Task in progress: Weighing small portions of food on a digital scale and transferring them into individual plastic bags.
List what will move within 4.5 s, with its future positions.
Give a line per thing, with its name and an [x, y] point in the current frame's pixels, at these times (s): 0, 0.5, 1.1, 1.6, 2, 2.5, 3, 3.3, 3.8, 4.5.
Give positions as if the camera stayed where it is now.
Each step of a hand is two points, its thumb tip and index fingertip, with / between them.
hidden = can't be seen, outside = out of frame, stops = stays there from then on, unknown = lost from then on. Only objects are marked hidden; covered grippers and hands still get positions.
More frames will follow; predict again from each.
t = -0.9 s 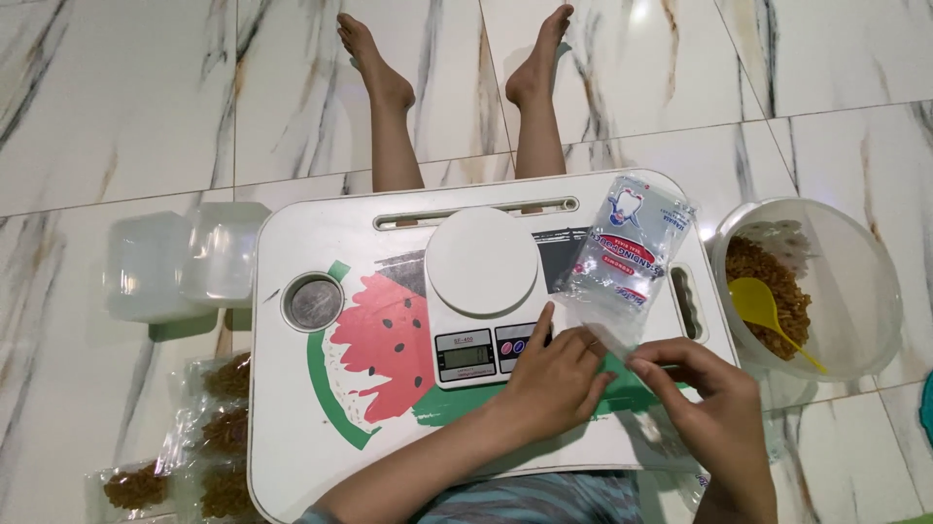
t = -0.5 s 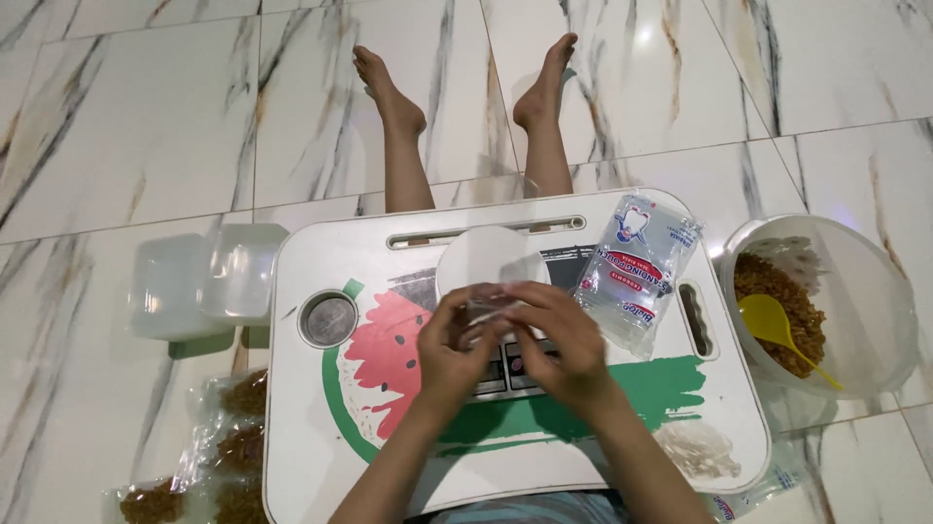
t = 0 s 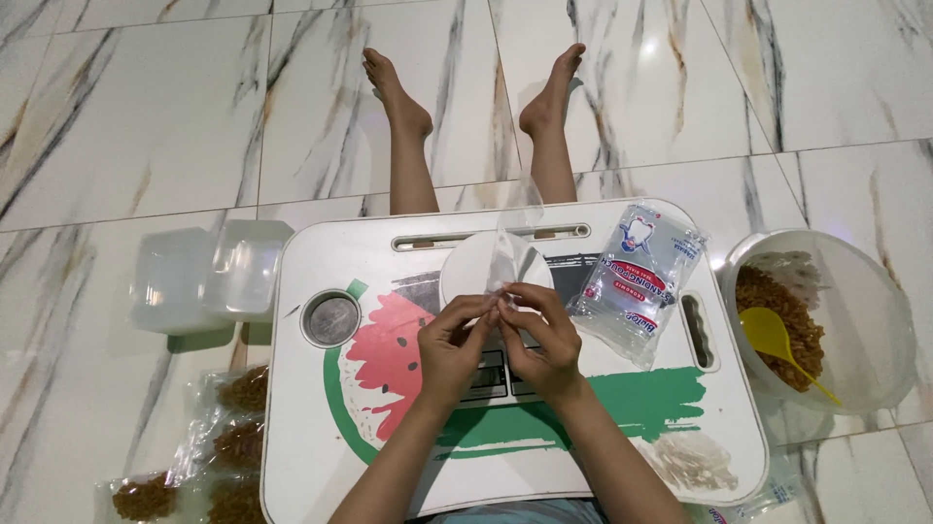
small clear plastic bag: [513, 247] [503, 249] [496, 257] [477, 262] [488, 262] [497, 271] [483, 277] [460, 292] [464, 312] [515, 350]
left hand: [498, 312]/[500, 306] [494, 315]/[498, 312] [501, 316]/[502, 310] [509, 316]/[504, 309] [500, 315]/[501, 318] [508, 326]/[508, 331] [522, 329]/[492, 293] [514, 324]/[495, 289] [509, 323]/[496, 295] [542, 347]/[530, 341]
right hand: [496, 308]/[495, 307] [500, 314]/[500, 313] [503, 316]/[506, 312] [506, 307]/[507, 308] [504, 311]/[501, 313] [531, 300]/[528, 305] [529, 310]/[514, 307] [516, 320]/[505, 322] [522, 317]/[507, 313] [552, 391]/[547, 375]

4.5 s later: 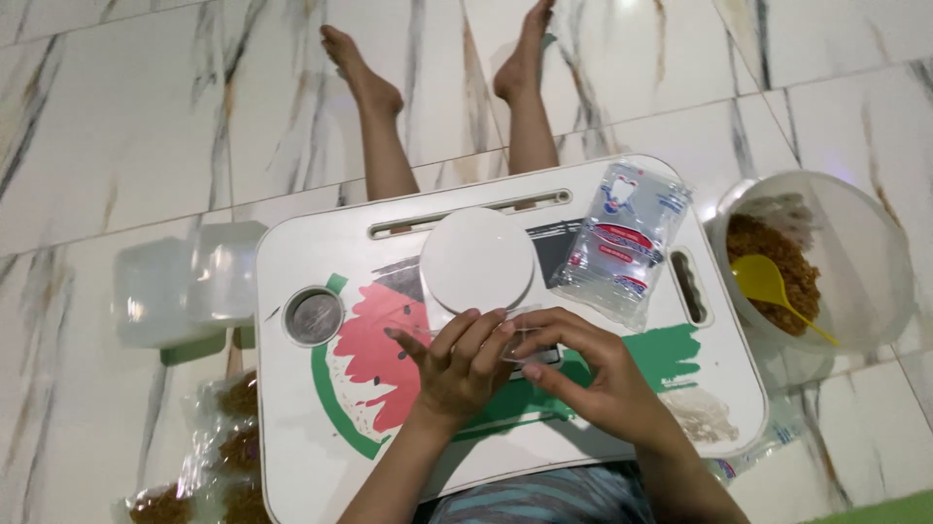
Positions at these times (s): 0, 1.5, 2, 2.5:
small clear plastic bag: [488, 338] [437, 333] [435, 335] [456, 337]
yellow plastic spoon: [768, 287] [721, 264] [745, 251] [775, 242]
left hand: [520, 331]/[505, 326] [473, 334]/[409, 315] [477, 341]/[407, 317] [496, 357]/[439, 293]
right hand: [526, 376]/[520, 361] [744, 273]/[751, 275] [772, 271]/[775, 278] [821, 258]/[814, 267]

